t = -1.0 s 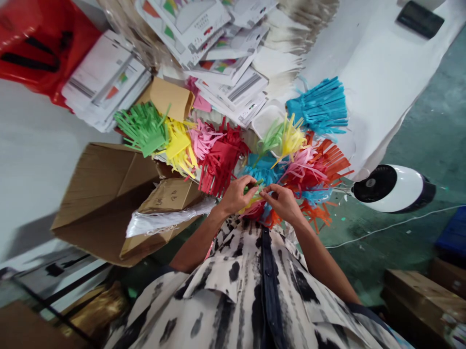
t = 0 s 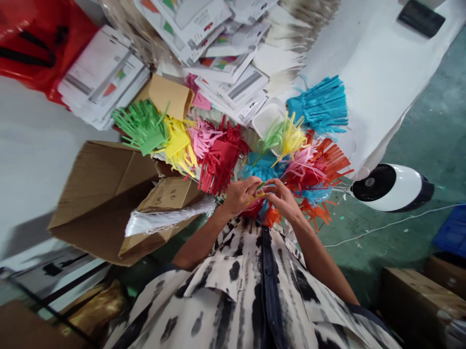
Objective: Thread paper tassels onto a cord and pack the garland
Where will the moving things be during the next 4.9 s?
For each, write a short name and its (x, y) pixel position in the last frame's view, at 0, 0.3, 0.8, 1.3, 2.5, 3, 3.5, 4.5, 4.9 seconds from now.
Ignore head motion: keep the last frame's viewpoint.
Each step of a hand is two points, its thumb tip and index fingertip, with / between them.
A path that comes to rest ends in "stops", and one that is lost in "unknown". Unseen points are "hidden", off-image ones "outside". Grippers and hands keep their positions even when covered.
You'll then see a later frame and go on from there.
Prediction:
multicolored tassel garland on cord: (256, 209) (257, 209) (259, 208) (260, 213) (260, 220) (268, 222) (269, 222) (268, 217) (275, 217)
light green paper tassel: (260, 194) (261, 193) (259, 197) (257, 201) (257, 213) (264, 217) (264, 217) (260, 208) hidden
orange paper tassel: (317, 213) (317, 213) (317, 213) (317, 213) (317, 213) (317, 213) (321, 206) (280, 196) (281, 204)
left hand: (261, 185)/(262, 185) (262, 188)/(264, 185) (269, 187)/(268, 176) (275, 209)/(264, 203) (288, 204)/(286, 205) (299, 202)/(304, 206) (302, 210)/(300, 211) (300, 180)/(296, 177) (291, 194)/(286, 191)
right hand: (264, 193)/(263, 187) (264, 187)/(264, 190) (267, 186)/(268, 187) (276, 185)/(274, 190) (287, 213)/(285, 217) (290, 217)/(285, 220) (290, 216)/(285, 219) (291, 211)/(287, 213) (297, 197)/(292, 199)

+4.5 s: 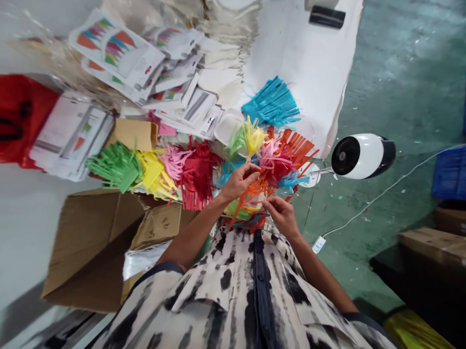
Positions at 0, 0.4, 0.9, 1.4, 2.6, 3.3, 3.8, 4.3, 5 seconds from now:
multicolored tassel garland on cord: (245, 215) (252, 213) (253, 213) (253, 211) (251, 214) (251, 215) (252, 216) (253, 217) (259, 214)
orange paper tassel: (252, 193) (256, 200) (258, 203) (260, 200) (249, 199) (249, 205) (249, 208) (251, 209) (254, 210)
left hand: (261, 173)/(260, 171) (260, 187)/(258, 187) (261, 194)/(259, 191) (261, 190)/(257, 190) (250, 184)/(246, 187) (258, 193)/(257, 189) (258, 193)/(255, 195) (259, 194)/(258, 194) (262, 194)/(254, 199)
right hand: (264, 203)/(263, 206) (265, 188)/(264, 192) (263, 188)/(263, 192) (261, 188)/(261, 190) (256, 190)/(258, 193) (253, 196)/(256, 201) (254, 197)/(256, 202) (256, 196)/(259, 197) (280, 201)/(279, 206)

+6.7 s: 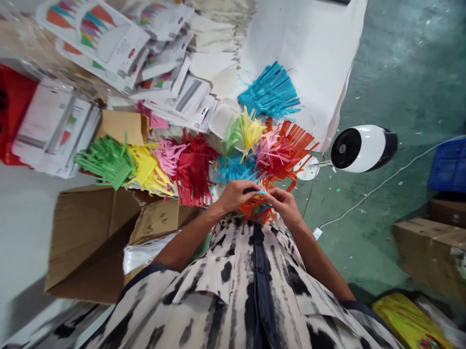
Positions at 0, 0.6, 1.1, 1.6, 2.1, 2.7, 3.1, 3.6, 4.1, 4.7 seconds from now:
left hand: (260, 193)/(261, 192) (262, 192)/(258, 190) (261, 194)/(257, 191) (260, 192)/(256, 191) (260, 193)/(256, 192) (257, 192)/(255, 192) (260, 194)/(261, 188) (254, 187)/(256, 181) (256, 193)/(260, 184) (256, 189)/(256, 190)

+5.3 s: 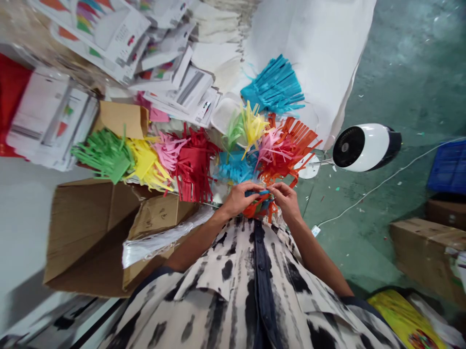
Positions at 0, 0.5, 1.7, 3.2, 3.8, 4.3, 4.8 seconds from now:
red paper tassel: (281, 153) (281, 153) (278, 159) (265, 184) (265, 184) (265, 180) (265, 185)
left hand: (261, 195)/(265, 191) (272, 207)/(267, 205) (260, 175)/(260, 176) (271, 180)/(269, 179) (268, 179)/(265, 178) (267, 181)/(259, 178) (270, 184)/(266, 181)
right hand: (269, 187)/(271, 191) (270, 193)/(270, 194) (281, 189)/(279, 192) (271, 189)/(271, 192) (269, 188)/(269, 191) (269, 185)/(269, 189) (272, 185)/(273, 190)

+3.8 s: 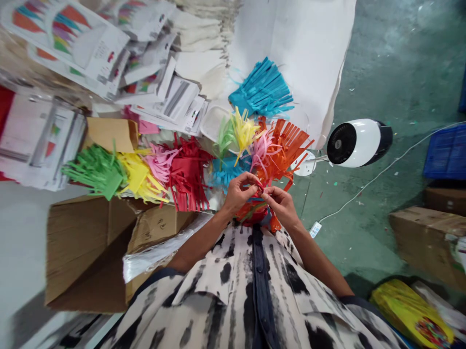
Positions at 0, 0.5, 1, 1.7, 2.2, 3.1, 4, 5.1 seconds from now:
red paper tassel: (256, 193) (256, 189) (256, 194) (257, 194) (256, 195) (257, 197) (258, 198) (266, 201)
left hand: (260, 186)/(258, 185) (259, 189)/(251, 185) (263, 191)/(259, 187) (260, 184)/(260, 192) (260, 182)/(256, 189) (263, 191)/(260, 191) (261, 188)/(257, 190) (273, 206)/(263, 207)
right hand: (262, 195)/(263, 198) (262, 192)/(263, 196) (265, 193)/(267, 197) (263, 194)/(264, 199) (261, 196)/(264, 200) (261, 194)/(263, 197) (260, 194)/(263, 197) (271, 192)/(273, 194)

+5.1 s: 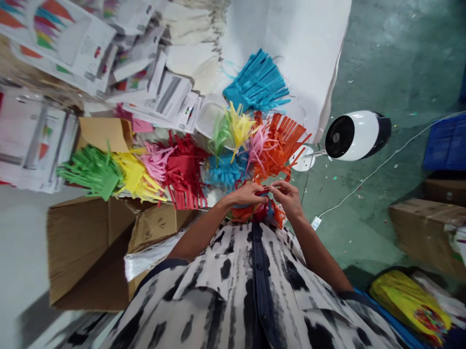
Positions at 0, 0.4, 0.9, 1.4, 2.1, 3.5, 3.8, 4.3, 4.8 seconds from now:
multicolored tassel garland on cord: (256, 212) (256, 211) (254, 204) (256, 207) (252, 212) (251, 204) (253, 205) (255, 207) (255, 209)
red paper tassel: (262, 197) (263, 195) (255, 191) hidden hidden hidden hidden hidden hidden
pink paper tassel: (258, 142) (258, 142) (258, 142) (262, 152) (256, 189) (248, 176) (253, 178) (259, 179) (258, 181)
left hand: (271, 201)/(261, 203) (271, 203)/(266, 207) (255, 171)/(252, 173) (247, 175)/(248, 175) (260, 183)/(259, 182) (245, 161)/(242, 163) (249, 164)/(246, 174) (258, 175)/(255, 179) (257, 178)/(256, 179)
right hand: (268, 187)/(270, 189) (277, 184)/(279, 186) (280, 183)/(280, 187) (270, 186)/(269, 189) (263, 190)/(263, 194) (265, 181)/(265, 186) (259, 183)/(263, 189) stops

